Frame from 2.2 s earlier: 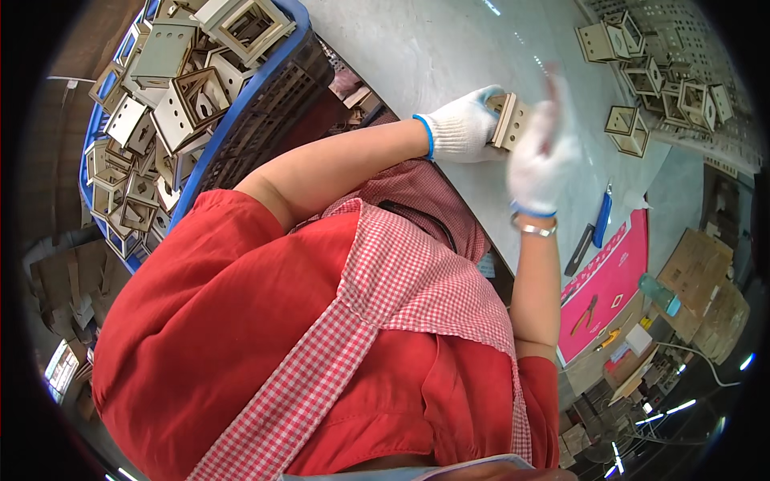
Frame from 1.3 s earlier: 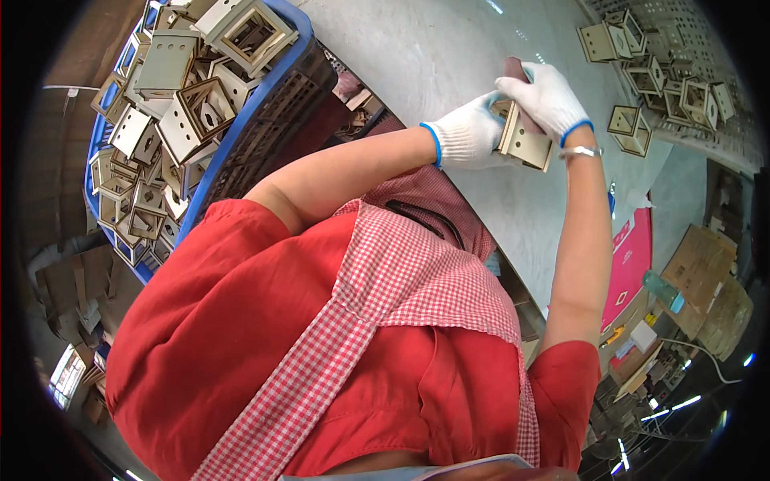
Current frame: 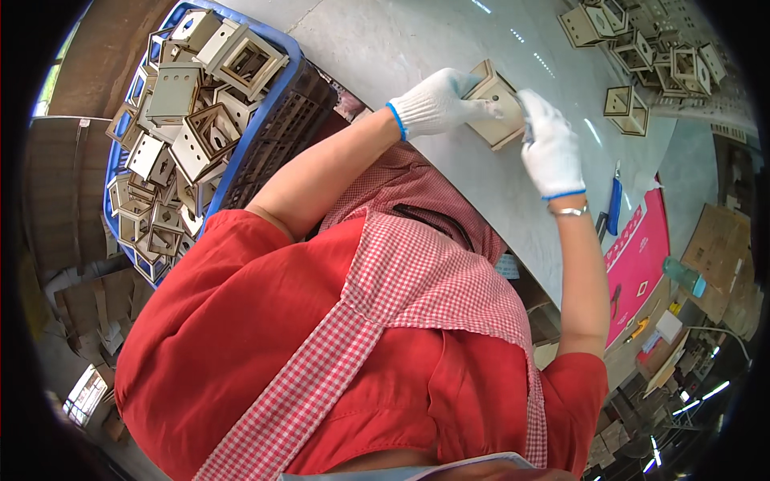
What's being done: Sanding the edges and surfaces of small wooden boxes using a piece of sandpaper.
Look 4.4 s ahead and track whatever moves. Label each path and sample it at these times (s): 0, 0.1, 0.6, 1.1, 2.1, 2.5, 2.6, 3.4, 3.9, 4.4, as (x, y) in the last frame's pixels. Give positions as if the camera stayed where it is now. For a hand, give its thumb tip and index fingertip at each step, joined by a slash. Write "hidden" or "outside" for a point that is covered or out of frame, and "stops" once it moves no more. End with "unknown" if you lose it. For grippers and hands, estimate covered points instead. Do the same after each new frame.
reddish sandpaper piece: hidden hidden hidden (510, 150) (558, 85) (491, 137) (498, 118) (518, 69) (551, 109) (543, 126)
small wooden box: (494, 106) (495, 106) (494, 109) (515, 106) (517, 122) (532, 124) (532, 119) (528, 125) (520, 103) (520, 117)
left hand: (496, 112)/(482, 103) (489, 112)/(478, 102) (484, 121)/(476, 112) (499, 132)/(511, 113) (501, 146)/(503, 139) (506, 137)/(512, 127) (507, 143)/(510, 132) (526, 149)/(518, 138) (512, 129)/(512, 118) (512, 140)/(520, 132)
right hand: (533, 134)/(526, 98) (543, 137)/(536, 101) (527, 132)/(516, 94) (465, 149)/(472, 104) (512, 103)/(517, 81) (498, 129)/(502, 110) (500, 122)/(506, 107) (518, 70)/(522, 71) (539, 132)/(546, 87) (535, 145)/(554, 107)

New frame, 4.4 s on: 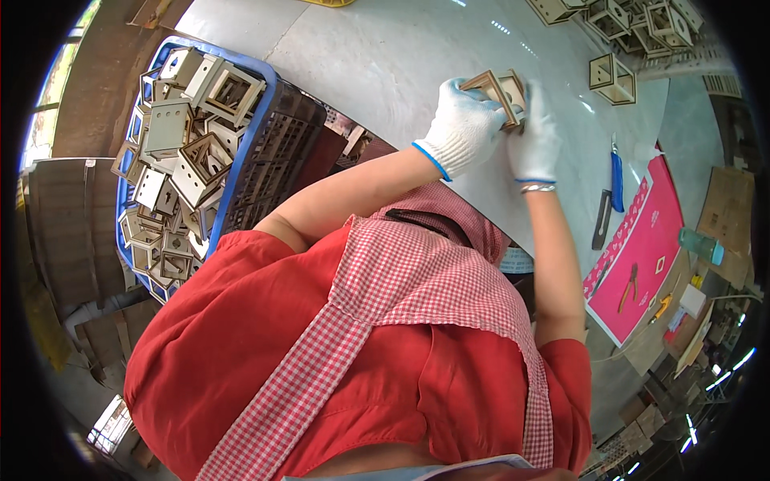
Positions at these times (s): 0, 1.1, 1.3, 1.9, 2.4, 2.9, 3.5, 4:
reddish sandpaper piece: (526, 106) (485, 94) (487, 74) (461, 104) (488, 80) (485, 61) (504, 84) (526, 103)
small wooden box: (497, 100) (497, 112) (497, 114) (520, 115) (503, 129) (514, 121) (474, 78) (493, 96)
left hand: (494, 125)/(500, 115) (493, 136)/(503, 113) (502, 142)/(511, 125) (498, 132)/(505, 124) (499, 143)/(506, 133) (506, 144)/(513, 128) (489, 103)/(480, 105) (486, 125)/(484, 120)
right hand: (522, 126)/(532, 84) (482, 95)/(489, 58) (496, 80)/(509, 77) (466, 114)/(470, 81) (486, 79)/(497, 72) (482, 68)/(495, 77) (522, 88)/(513, 47) (519, 119)/(525, 80)

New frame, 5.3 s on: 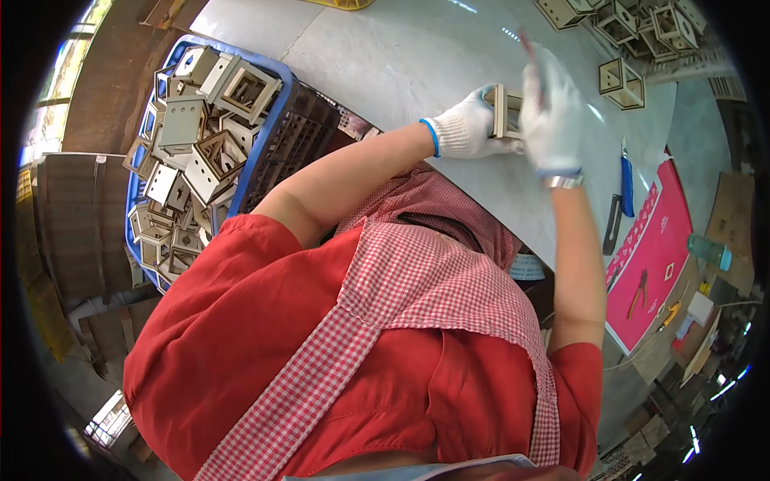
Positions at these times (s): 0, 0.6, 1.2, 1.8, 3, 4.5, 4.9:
reddish sandpaper piece: (533, 63) (526, 84) (500, 94) (523, 32) (546, 99) (508, 89) (549, 83)
small wooden box: (508, 113) (503, 115) (502, 131) (519, 115) (514, 101) (496, 94) (540, 145)
left hand: (510, 141)/(521, 125) (500, 144)/(502, 135) (514, 151)/(516, 135) (521, 130)/(507, 131) (501, 130)/(508, 116) (505, 122)/(504, 109) (534, 137)/(540, 128)
right hand: (513, 88)/(520, 60) (507, 99)/(517, 73) (493, 98)/(507, 91) (520, 48)/(525, 31) (545, 124)/(556, 87) (488, 122)/(493, 81) (544, 93)/(547, 81)

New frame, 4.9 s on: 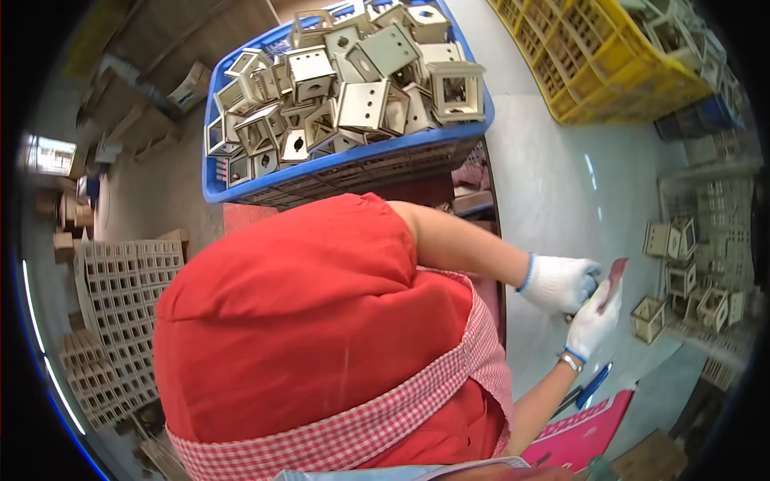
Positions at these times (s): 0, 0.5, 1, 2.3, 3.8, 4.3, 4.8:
reddish sandpaper piece: (614, 280) (559, 285) (575, 340) (539, 351) (588, 285) (594, 295) (552, 307)
small wooden box: (575, 313) (592, 296) (356, 47) hidden hidden hidden hidden
small wooden box: (647, 319) (647, 319) (647, 319) (650, 322) (576, 292) (583, 303) (590, 314)
left hand: (577, 305)/(584, 302) (566, 289)/(576, 269) (379, 70)/(328, 31) (635, 321)/(646, 326) (563, 271)/(575, 262) (574, 297)/(588, 283) (579, 299)/(586, 286)
right hand: (607, 284)/(612, 277) (556, 284)/(572, 266) (578, 339)/(588, 345) (531, 348)/(555, 351) (551, 301)/(575, 283) (567, 296)/(585, 283) (550, 307)/(581, 302)

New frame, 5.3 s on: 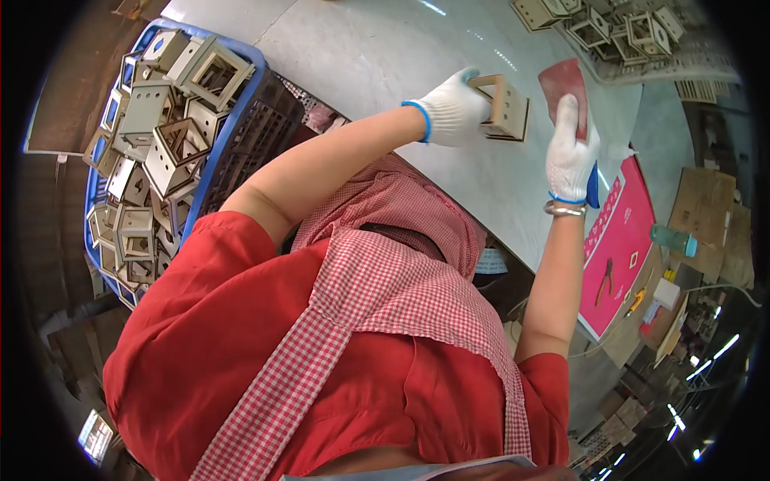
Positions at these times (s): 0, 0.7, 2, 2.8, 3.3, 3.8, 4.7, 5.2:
reddish sandpaper piece: (564, 93) (423, 104) (484, 65) hidden hidden hidden (510, 147) (539, 80)
small wooden box: (500, 108) (503, 115) (503, 120) (471, 89) (463, 107) (480, 116) (499, 115) (502, 132)
left hand: (481, 135)/(480, 118) (471, 130)/(474, 123) (497, 148)/(495, 130) (474, 108)/(472, 102) (456, 102)/(461, 96) (472, 116)/(463, 112) (496, 138)/(500, 127) (493, 158)/(493, 146)
right hand: (570, 99)/(559, 97) (443, 107)/(443, 76) (473, 73)/(482, 80) (503, 113)/(509, 105) (512, 127)/(517, 113) (504, 134)/(509, 105) (462, 158)/(484, 126) (524, 97)/(522, 103)

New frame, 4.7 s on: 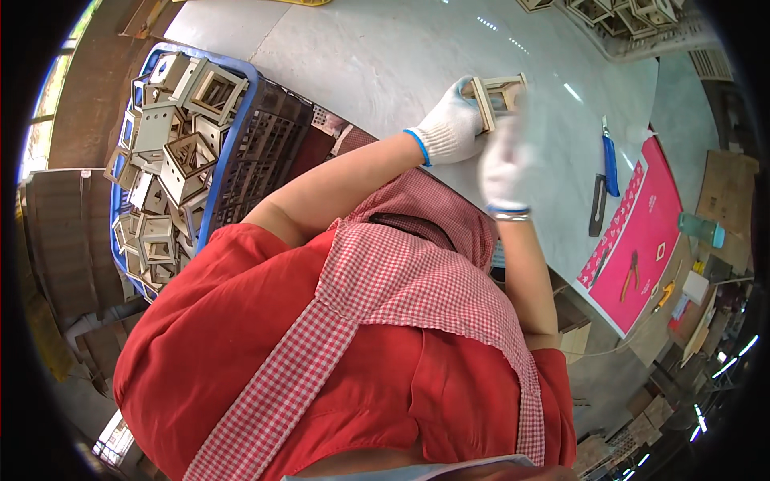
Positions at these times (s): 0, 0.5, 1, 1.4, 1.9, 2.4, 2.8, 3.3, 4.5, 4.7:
reddish sandpaper piece: (511, 135) (534, 60) (474, 105) (484, 107) (494, 67) hidden hidden hidden (522, 118) (455, 141)
small wooden box: (499, 102) (505, 120) (527, 123) (487, 118) (514, 125) (450, 67) (456, 74) (458, 97) (496, 104) (505, 103)
left hand: (498, 126)/(503, 115) (497, 148)/(497, 135) (498, 146)/(499, 131) (492, 148)/(493, 138) (506, 158)/(508, 140) (466, 94)/(469, 88) (467, 103)/(479, 98) (451, 102)/(465, 74) (490, 113)/(497, 109) (495, 118)/(501, 112)
right hand: (462, 150)/(480, 116) (519, 80)/(520, 87) (455, 117)/(457, 89) (484, 109)/(495, 98) (487, 73)/(497, 77) (497, 49)/(502, 34) (515, 95)/(524, 79) (511, 122)/(516, 105) (518, 112)/(534, 81) (451, 146)/(461, 108)

